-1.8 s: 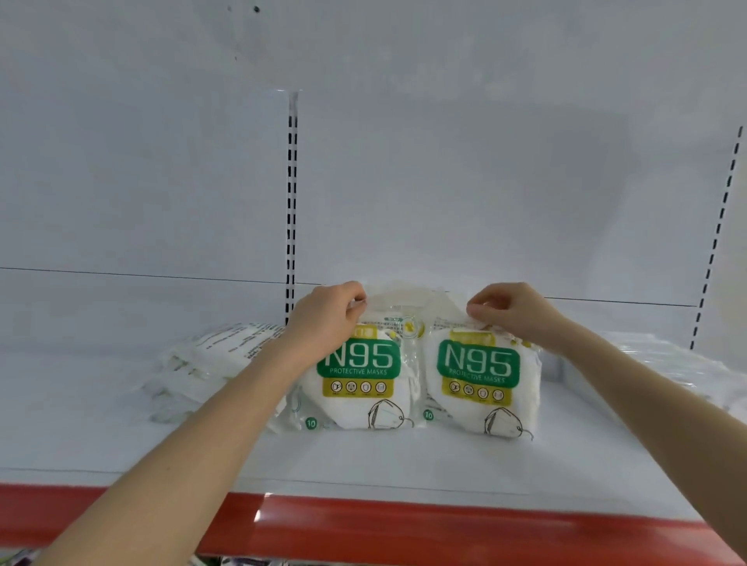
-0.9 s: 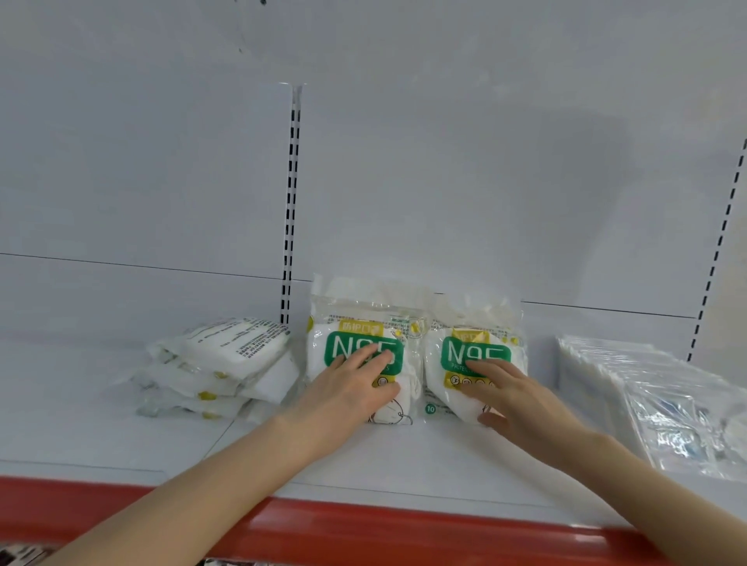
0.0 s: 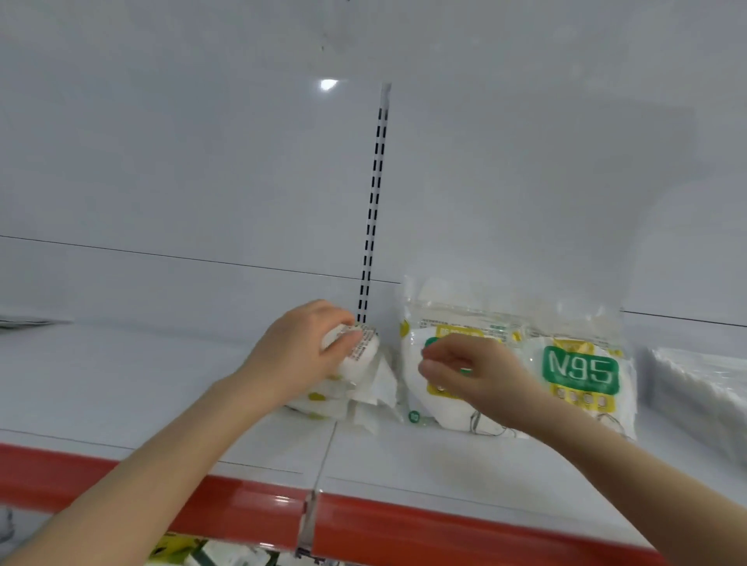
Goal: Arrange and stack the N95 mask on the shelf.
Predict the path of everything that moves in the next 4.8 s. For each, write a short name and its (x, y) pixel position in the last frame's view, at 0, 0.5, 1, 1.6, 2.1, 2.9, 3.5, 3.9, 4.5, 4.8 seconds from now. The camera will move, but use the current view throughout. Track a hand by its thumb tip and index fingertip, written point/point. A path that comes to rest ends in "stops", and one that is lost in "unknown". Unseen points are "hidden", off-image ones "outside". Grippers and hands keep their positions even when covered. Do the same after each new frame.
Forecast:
N95 mask pack: (341, 350) (296, 316) (235, 276) (296, 280) (462, 364) (502, 397) (472, 388) (467, 386) (466, 381) (466, 375)
N95 mask pack: (341, 385) (341, 385) (299, 337) (443, 319) (611, 343) (616, 366) (638, 329) (612, 369) (603, 394) (586, 385)
left hand: (362, 329)/(358, 322) (277, 306)/(276, 311) (189, 260)/(197, 284) (244, 259)/(257, 261) (414, 339)/(425, 334) (575, 355)/(557, 304) (512, 415)/(513, 365) (491, 428)/(512, 378) (485, 419)/(512, 378) (475, 410)/(511, 372)
right hand: (418, 366)/(417, 362) (330, 343)/(349, 304) (331, 321)/(327, 328) (502, 295)/(479, 304) (697, 326)/(672, 335) (693, 304)/(661, 330) (710, 333)/(681, 310) (656, 346)/(662, 335) (633, 389)/(655, 382) (610, 421)/(627, 384)

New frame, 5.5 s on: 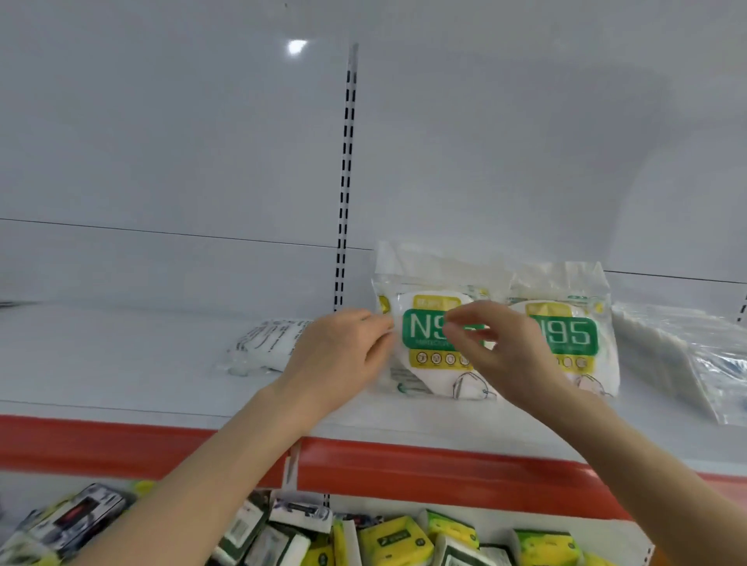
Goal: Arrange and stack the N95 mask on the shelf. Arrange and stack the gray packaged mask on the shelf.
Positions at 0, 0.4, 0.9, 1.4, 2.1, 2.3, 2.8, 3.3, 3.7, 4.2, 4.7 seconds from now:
N95 mask pack: (271, 347) (291, 343) (270, 293) (426, 277) (576, 349) (571, 349) (573, 349) (582, 351) (582, 351) hidden hidden
left hand: (395, 333)/(385, 343) (288, 359)/(296, 352) (208, 250)/(226, 256) (384, 280)/(372, 254) (551, 380)/(546, 332) (546, 382)/(542, 341) (550, 379)/(543, 340) (558, 381)/(529, 367) (431, 428)/(416, 419) outside outside
right hand: (446, 326)/(440, 324) (305, 332)/(307, 322) (304, 284)/(308, 280) (478, 273)/(476, 271) (606, 360)/(607, 342) (596, 360)/(600, 340) (597, 361)/(599, 351) (634, 346)/(645, 326) (492, 379)/(485, 367) (38, 402)/(48, 392) outside

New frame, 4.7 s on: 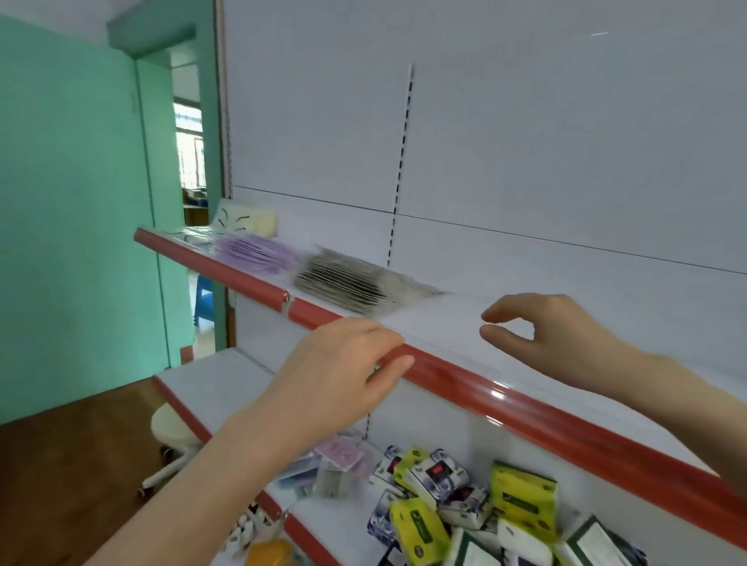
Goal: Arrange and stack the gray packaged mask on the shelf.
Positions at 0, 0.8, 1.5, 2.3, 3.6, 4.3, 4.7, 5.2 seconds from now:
bunch of gray packaged masks: (373, 275) (373, 275) (369, 273) (370, 272) (392, 246) (418, 244) (533, 270) (639, 315)
left hand: (415, 356)/(398, 358) (344, 224)/(347, 228) (340, 259)/(346, 258) (347, 256)/(350, 252) (340, 203)/(346, 232) (384, 228)/(388, 230) (470, 251)/(477, 227) (557, 299)/(543, 255)
right hand: (478, 323)/(475, 315) (389, 247)/(393, 256) (363, 264)/(378, 273) (369, 266)/(375, 275) (416, 252)/(408, 249) (433, 267)/(414, 247) (560, 275)/(623, 258) (693, 332)/(714, 311)

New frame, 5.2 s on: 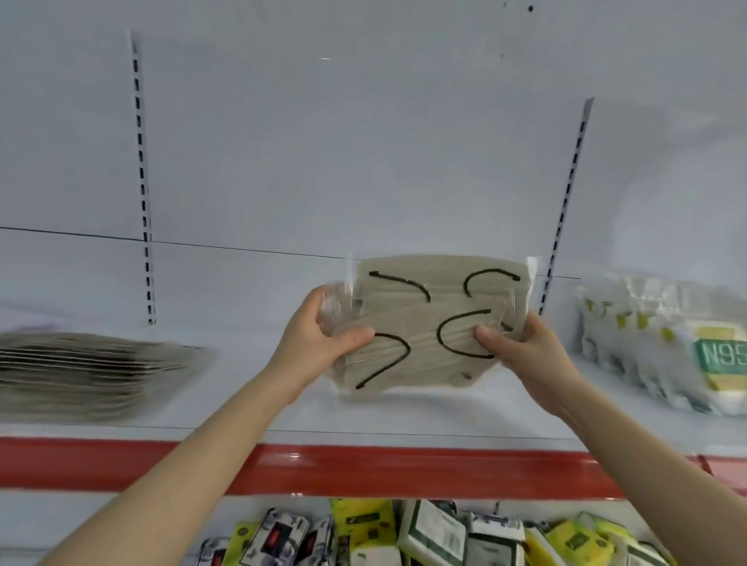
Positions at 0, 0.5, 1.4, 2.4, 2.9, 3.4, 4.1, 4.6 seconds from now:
bunch of gray packaged masks: (432, 323) (414, 364) (461, 304) (459, 329) (460, 328) (466, 323) (414, 318) (414, 318)
left hand: (375, 329)/(351, 283) (366, 344)/(331, 292) (417, 297)/(402, 287) (421, 345)/(411, 335) (431, 335)/(407, 327) (432, 331)/(414, 336) (174, 320)/(164, 298) (69, 355)/(77, 333)
right hand: (474, 334)/(477, 310) (463, 351)/(473, 322) (504, 302)/(508, 292) (493, 344)/(506, 339) (505, 340)/(517, 337) (481, 295)/(496, 282) (201, 303)/(224, 298) (96, 364)/(134, 338)

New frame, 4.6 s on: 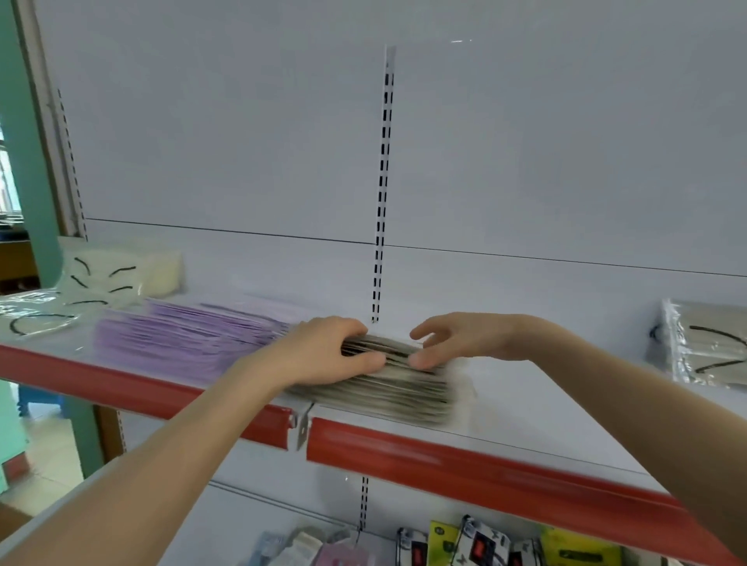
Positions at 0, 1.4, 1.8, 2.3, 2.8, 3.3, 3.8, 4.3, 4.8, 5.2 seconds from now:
bunch of gray packaged masks: (385, 352) (396, 336) (403, 327) (389, 262) (455, 249) (605, 316) (638, 392) (637, 397) (639, 392) (644, 393)
left hand: (388, 356)/(371, 333) (381, 322)/(369, 294) (404, 275)/(393, 299) (414, 276)/(383, 267) (489, 254)/(451, 238) (558, 251)/(519, 265) (627, 373)/(571, 303) (617, 378)/(583, 333) (628, 381)/(585, 332) (620, 377)/(582, 368)
right hand: (406, 366)/(406, 340) (414, 323)/(420, 329) (433, 311)/(453, 321) (412, 336)/(404, 329) (545, 263)/(532, 267) (715, 332)/(704, 309) outside outside outside outside

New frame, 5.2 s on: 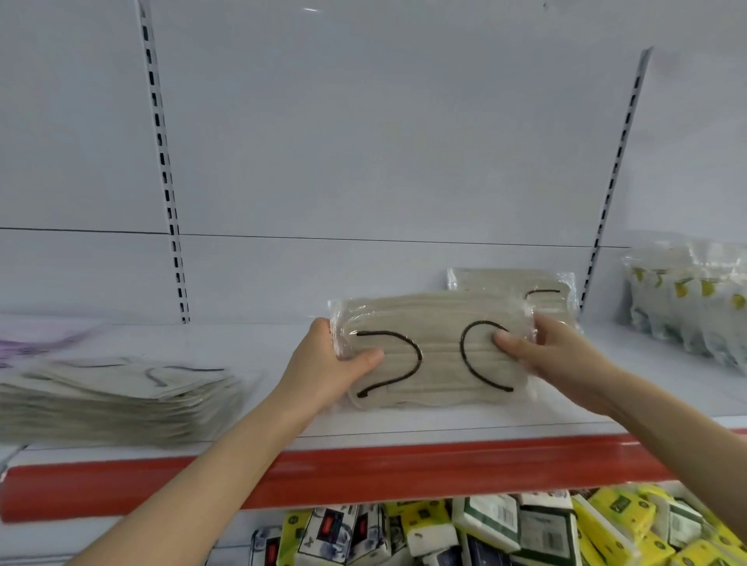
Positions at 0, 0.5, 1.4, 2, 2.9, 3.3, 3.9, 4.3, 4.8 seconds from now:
bunch of gray packaged masks: (432, 351) (474, 321) (514, 309) stops
bunch of gray packaged masks: (123, 385) (123, 385) (123, 385) (123, 385) (123, 385) (123, 385) (118, 390) (115, 385) (100, 336)
left hand: (381, 346)/(350, 343) (424, 335)/(403, 314) (487, 329)/(473, 319) (487, 331)/(486, 332) (374, 320)/(356, 305) (151, 353)/(150, 356) (112, 418)/(123, 412) (113, 412)/(124, 407) (62, 346)/(56, 298)
right hand: (494, 336)/(489, 323) (532, 334)/(535, 320) (559, 329)/(562, 307) (560, 334)/(569, 322) (380, 296)/(382, 283) (220, 336)/(248, 345) (181, 372)/(245, 356) (177, 359)/(228, 329) (178, 334)/(190, 316)

